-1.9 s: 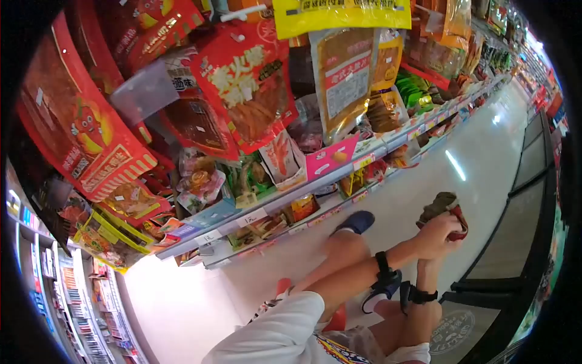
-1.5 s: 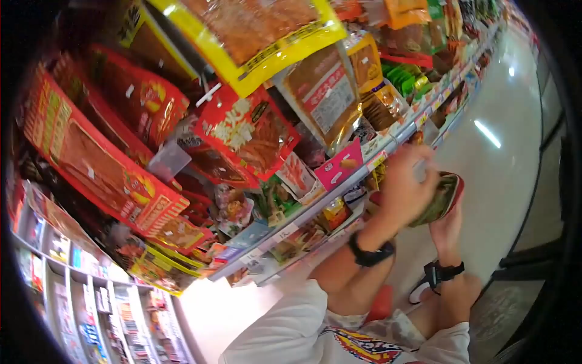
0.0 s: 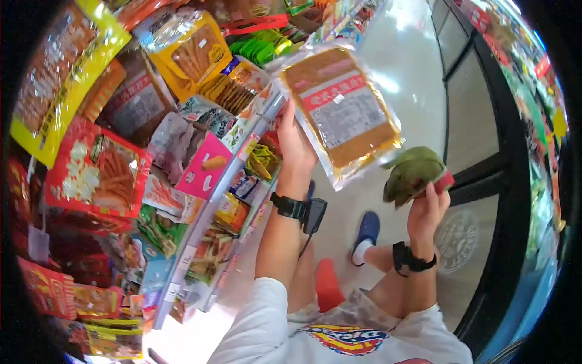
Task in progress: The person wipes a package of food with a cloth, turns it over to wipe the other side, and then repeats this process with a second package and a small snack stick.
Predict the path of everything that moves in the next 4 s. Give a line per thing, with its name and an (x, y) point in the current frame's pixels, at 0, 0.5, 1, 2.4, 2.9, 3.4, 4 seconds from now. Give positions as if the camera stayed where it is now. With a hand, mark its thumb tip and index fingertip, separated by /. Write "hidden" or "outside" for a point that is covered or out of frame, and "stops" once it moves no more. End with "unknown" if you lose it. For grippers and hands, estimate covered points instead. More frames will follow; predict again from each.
silver-edged spicy tofu sheet package with red label: (336, 111) (351, 130) (373, 154) (402, 160) stops
green and red cloth: (415, 175) (476, 244) (423, 170) (407, 147) (415, 144) stops
left hand: (292, 100)/(296, 86) (318, 114)/(324, 97) (350, 154)/(363, 139) (401, 144)/(397, 118) (398, 142)/(398, 119) (402, 143)/(403, 121) (401, 143)/(403, 122)
right hand: (431, 186)/(432, 169) (443, 248)/(459, 219) (444, 172)/(439, 141) (388, 159)/(391, 153) (397, 150)/(403, 142) (399, 152)/(404, 148) (401, 153)/(406, 150)

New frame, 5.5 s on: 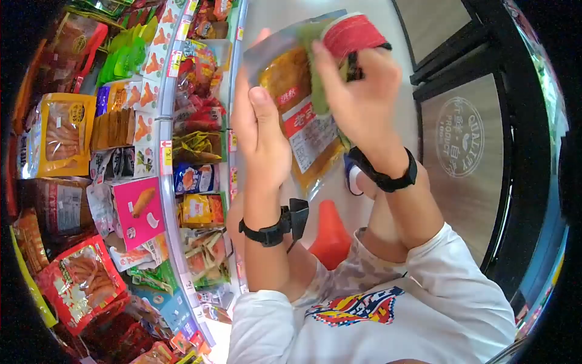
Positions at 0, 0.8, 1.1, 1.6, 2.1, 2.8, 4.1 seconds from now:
silver-edged spicy tofu sheet package with red label: (301, 107) (306, 108) (304, 104) (303, 107) (298, 114) (295, 107) (282, 105)
green and red cloth: (338, 49) (356, 57) (355, 58) (361, 61) (362, 63) (303, 61) (322, 52)
left hand: (250, 82)/(263, 39) (258, 86)/(261, 44) (249, 84)/(259, 40) (260, 88)/(261, 50) (239, 86)/(256, 51) (262, 73)/(264, 30) (225, 89)/(232, 62)
right hand: (318, 51)/(332, 56) (345, 33)/(358, 46) (345, 35)/(354, 43) (355, 30)/(366, 43) (352, 30)/(352, 38) (283, 79)/(288, 68) (306, 60)/(316, 58)

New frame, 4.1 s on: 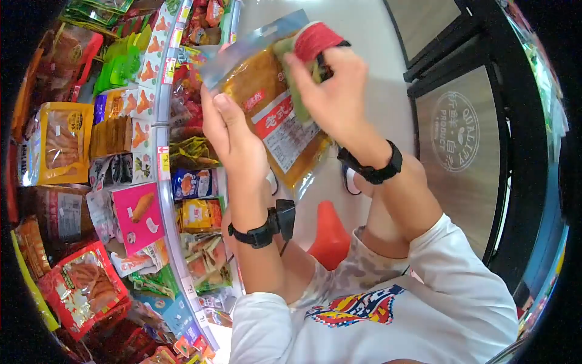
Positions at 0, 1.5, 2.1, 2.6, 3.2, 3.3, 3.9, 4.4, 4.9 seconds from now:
silver-edged spicy tofu sheet package with red label: (271, 106) (266, 102) (267, 112) (256, 106) (254, 94) (255, 94) (254, 106) (254, 113) (251, 109)
green and red cloth: (307, 53) (301, 61) (269, 83) (277, 77) (266, 93) (274, 83) (291, 69) (325, 56) (280, 83)
left hand: (215, 92)/(222, 67) (219, 91)/(234, 81) (219, 90)/(236, 59) (216, 93)/(224, 68) (202, 98)/(209, 72) (204, 97)/(210, 72) (187, 103)/(200, 78) (177, 108)/(180, 90) (179, 109)/(190, 91)
right hand: (292, 61)/(302, 58) (287, 62)/(297, 64) (257, 111)/(256, 93) (268, 99)/(270, 87) (251, 121)/(248, 107) (262, 106)/(261, 93) (273, 86)/(280, 76) (311, 58)/(323, 59) (264, 112)/(266, 97)

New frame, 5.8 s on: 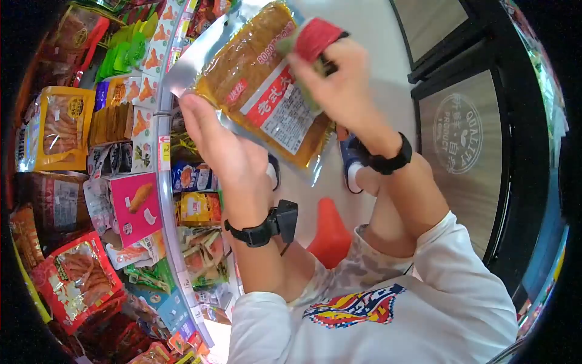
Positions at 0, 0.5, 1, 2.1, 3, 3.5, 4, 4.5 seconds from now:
silver-edged spicy tofu sheet package with red label: (262, 89) (259, 92) (240, 76) (266, 87) (243, 72) (249, 88) (259, 92) (228, 79)
green and red cloth: (313, 47) (337, 45) (278, 82) (335, 48) (264, 101) (292, 71) (326, 59) (260, 102)
left hand: (181, 95)/(203, 70) (169, 100)/(177, 83) (184, 97)/(202, 73) (180, 99)/(199, 76) (174, 105)/(190, 76) (172, 104)/(190, 75) (175, 101)/(192, 75) (162, 112)/(178, 78)
right hand: (290, 69)/(294, 59) (320, 45)/(330, 45) (268, 111)/(265, 97) (317, 40)/(327, 42) (261, 136)/(259, 125) (278, 85)/(282, 75) (317, 39)/(324, 45) (256, 124)/(261, 116)

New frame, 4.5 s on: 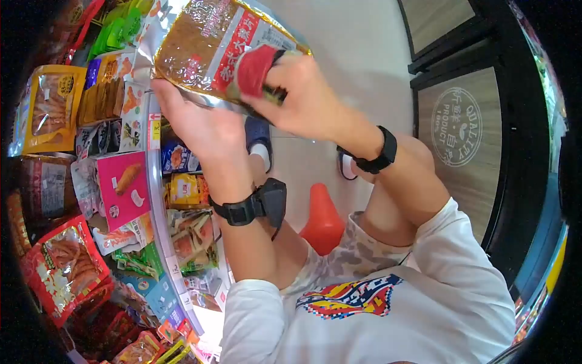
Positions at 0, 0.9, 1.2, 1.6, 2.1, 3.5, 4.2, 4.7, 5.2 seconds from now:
silver-edged spicy tofu sheet package with red label: (226, 49) (248, 62) (243, 61) (228, 61) (222, 59) (244, 67) (214, 61) (209, 60) (231, 60)
green and red cloth: (258, 73) (324, 39) (322, 41) (275, 55) (253, 96) (325, 33) (254, 93) (255, 96) (314, 39)
left hand: (153, 81)/(172, 48) (162, 71)/(185, 38) (158, 76)/(180, 43) (149, 84)/(169, 46) (145, 91)/(168, 52) (156, 80)/(174, 47) (142, 93)/(160, 57) (137, 94)/(151, 59) (148, 77)/(169, 37)
right hand: (253, 96)/(259, 88) (309, 15)/(319, 24) (313, 25)/(321, 28) (264, 73)/(281, 71) (261, 130)/(256, 117) (323, 27)/(327, 24) (260, 126)/(252, 116) (266, 124)/(258, 116) (304, 22)/(313, 23)

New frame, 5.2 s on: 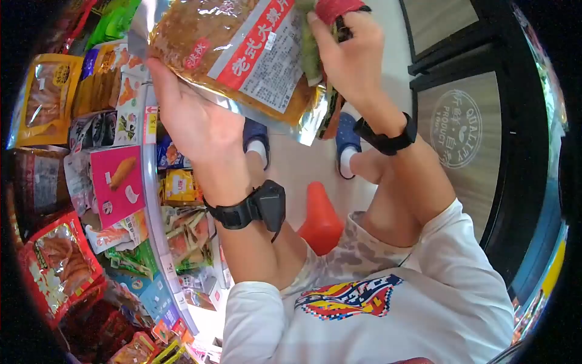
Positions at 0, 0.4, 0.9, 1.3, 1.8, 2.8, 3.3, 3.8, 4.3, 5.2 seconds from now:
silver-edged spicy tofu sheet package with red label: (238, 49) (233, 61) (246, 14) (244, 8) (234, 1) (225, 15) (198, 18) (196, 8) (217, 8) (194, 21)
green and red cloth: (326, 33) (335, 48) (366, 24) (313, 13) (259, 45) (318, 19) (316, 24) (251, 65) (256, 57) (316, 19)
left hand: (148, 62)/(173, 21) (129, 75)/(149, 46) (245, 68)/(228, 27) (237, 34)/(238, 17) (192, 43)/(233, 18) (215, 37)/(224, 21) (167, 55)/(192, 30) (162, 59)/(197, 29) (176, 61)/(217, 30) (148, 70)/(179, 37)
right hand: (317, 14)/(326, 16) (309, 31)/(316, 29) outside (292, 40)/(288, 30) (250, 110)/(241, 83) (299, 23)/(310, 37) (303, 33)/(305, 57) (246, 140)/(230, 113) (245, 128)/(240, 104) (316, 9)/(297, 22)

